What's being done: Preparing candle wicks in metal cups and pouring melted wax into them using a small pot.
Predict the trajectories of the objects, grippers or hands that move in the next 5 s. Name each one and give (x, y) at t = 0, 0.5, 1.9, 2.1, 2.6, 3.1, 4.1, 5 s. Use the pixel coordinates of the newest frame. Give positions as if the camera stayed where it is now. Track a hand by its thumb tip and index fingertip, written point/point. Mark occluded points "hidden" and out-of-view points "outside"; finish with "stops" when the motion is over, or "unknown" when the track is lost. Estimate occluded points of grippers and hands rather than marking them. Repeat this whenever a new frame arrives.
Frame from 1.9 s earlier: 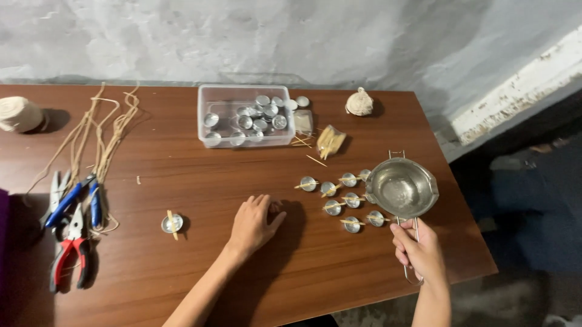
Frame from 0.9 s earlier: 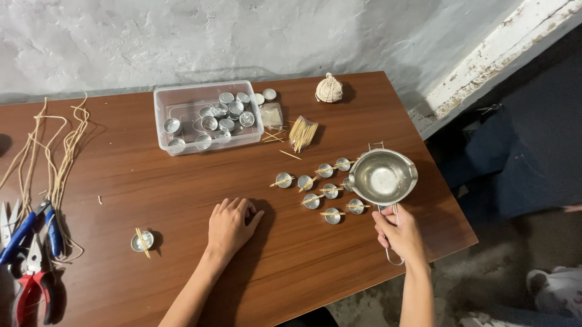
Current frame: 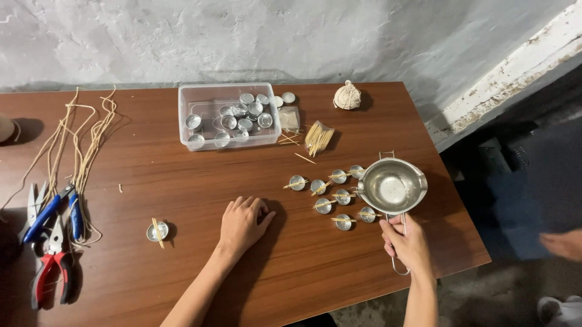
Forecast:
small steel pouring pot with wire handle: (393, 186) (370, 185) (304, 178) (348, 172) (383, 170) (384, 166) (397, 167) (403, 166)
left hand: (271, 213)/(261, 214) (265, 214)/(259, 215) (279, 236)/(280, 230) (280, 227)/(279, 222) (275, 219)/(266, 220) stops
right hand: (382, 222)/(390, 231) (367, 222)/(372, 226) (306, 220)/(317, 224) (344, 216)/(353, 221) (374, 206)/(384, 214) (374, 202)/(383, 210) (388, 200)/(393, 206) (390, 198)/(396, 205)

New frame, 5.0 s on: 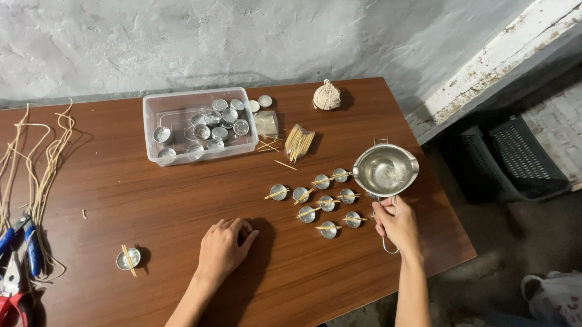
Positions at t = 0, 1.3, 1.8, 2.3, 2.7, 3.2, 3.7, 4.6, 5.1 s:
small steel pouring pot with wire handle: (386, 170) (203, 208) (192, 215) (244, 198) (347, 184) (406, 173) (411, 168) (412, 167) (360, 175)
left hand: (254, 233)/(244, 236) (223, 278)/(220, 252) (215, 281)/(217, 276) (237, 268)/(234, 255) (252, 249)/(250, 245) (249, 241)/(245, 230) (249, 240)/(246, 228) (246, 242)/(241, 230) (228, 250)/(226, 248)
right hand: (374, 204)/(380, 211) (216, 251)/(226, 253) (201, 260)/(213, 262) (249, 242)/(260, 244) (342, 227)/(349, 231) (393, 206)/(398, 214) (397, 200)/(402, 208) (398, 196)/(401, 202) (361, 214)/(366, 217)

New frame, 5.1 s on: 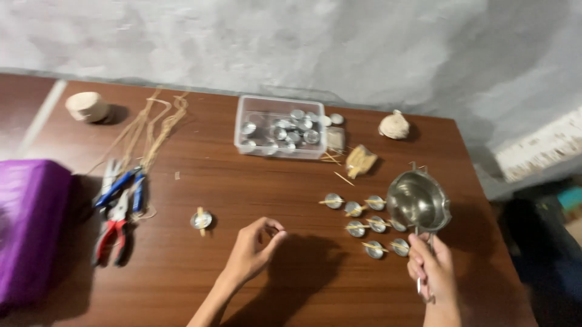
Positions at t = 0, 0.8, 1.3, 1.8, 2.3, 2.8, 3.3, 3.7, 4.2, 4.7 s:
small steel pouring pot with wire handle: (418, 202) (285, 204) (311, 209) (431, 246) (463, 262) (459, 258) (458, 259) (457, 257) (457, 257) (454, 245)
left hand: (284, 233)/(282, 232) (251, 258)/(242, 259) (261, 260)/(257, 257) (290, 257)/(286, 252) (296, 247)/(290, 245) stops
right hand: (412, 239)/(416, 244) (288, 246)/(297, 251) (312, 252)/(323, 258) (416, 288)/(423, 297) (441, 298)/(446, 310) (437, 293)/(440, 305) (435, 292)/(440, 307) (433, 291)/(439, 305) (434, 289)/(441, 305) (435, 277)/(438, 289)

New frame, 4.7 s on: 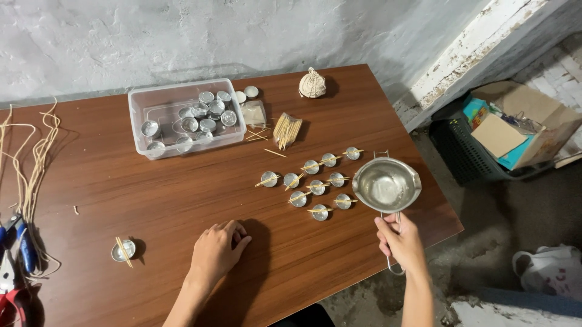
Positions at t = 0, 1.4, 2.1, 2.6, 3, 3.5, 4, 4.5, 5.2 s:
small steel pouring pot with wire handle: (387, 185) (383, 183) (378, 175) (378, 174) (405, 175) (411, 175) (408, 176) (407, 175) (412, 190)
right hand: (377, 220)/(382, 229) (373, 217)/(379, 226) (367, 208)/(374, 217) (368, 209)/(374, 217) (393, 205)/(396, 213) (395, 204)/(399, 212) (392, 205)/(396, 213) (392, 204)/(396, 212) (396, 219)/(401, 230)

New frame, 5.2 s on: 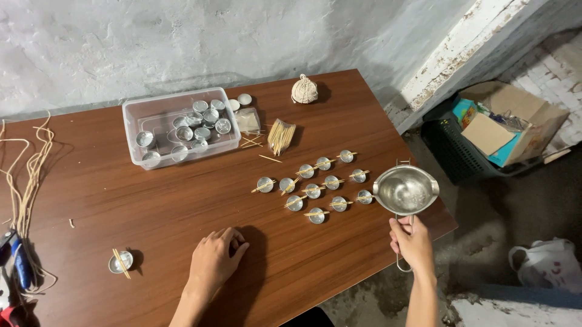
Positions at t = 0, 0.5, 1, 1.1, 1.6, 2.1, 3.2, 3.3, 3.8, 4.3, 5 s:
small steel pouring pot with wire handle: (406, 190) (405, 191) (406, 192) (406, 193) (406, 194) (400, 194) (349, 186) stops
left hand: (244, 246)/(238, 244) (243, 246)/(238, 245) (244, 247)/(238, 245) (244, 247)/(238, 245) (243, 247)/(238, 245) (241, 252)/(235, 249) (231, 263)/(224, 259) (231, 263)/(224, 259) (231, 263)/(224, 260) (230, 263)/(224, 260) (224, 268)/(216, 266)
right hand: (391, 220)/(396, 230) (391, 221)/(397, 232) (392, 223)/(397, 233) (391, 223)/(397, 234) (390, 224)/(396, 233) (393, 224)/(396, 231) (344, 219)/(353, 228) (344, 219)/(352, 228) (342, 219)/(350, 228) (343, 218)/(351, 227) (347, 214)/(352, 221)

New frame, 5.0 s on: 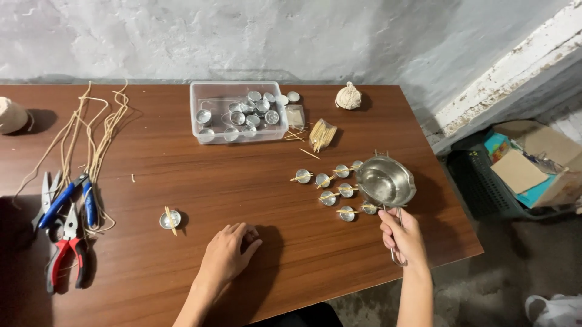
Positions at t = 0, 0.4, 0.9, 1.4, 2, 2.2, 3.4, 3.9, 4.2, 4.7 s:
small steel pouring pot with wire handle: (386, 182) (365, 180) (267, 185) (196, 179) outside outside outside outside stops
left hand: (258, 243)/(251, 239) (234, 248)/(228, 249) (192, 264)/(182, 272) (165, 267)/(161, 263) outside outside outside outside outside (173, 253)/(165, 245)
right hand: (380, 212)/(384, 220) (362, 215)/(370, 223) (273, 229)/(285, 230) (206, 227)/(214, 226) outside/(13, 252) outside outside outside outside/(8, 198) (251, 226)/(250, 213)

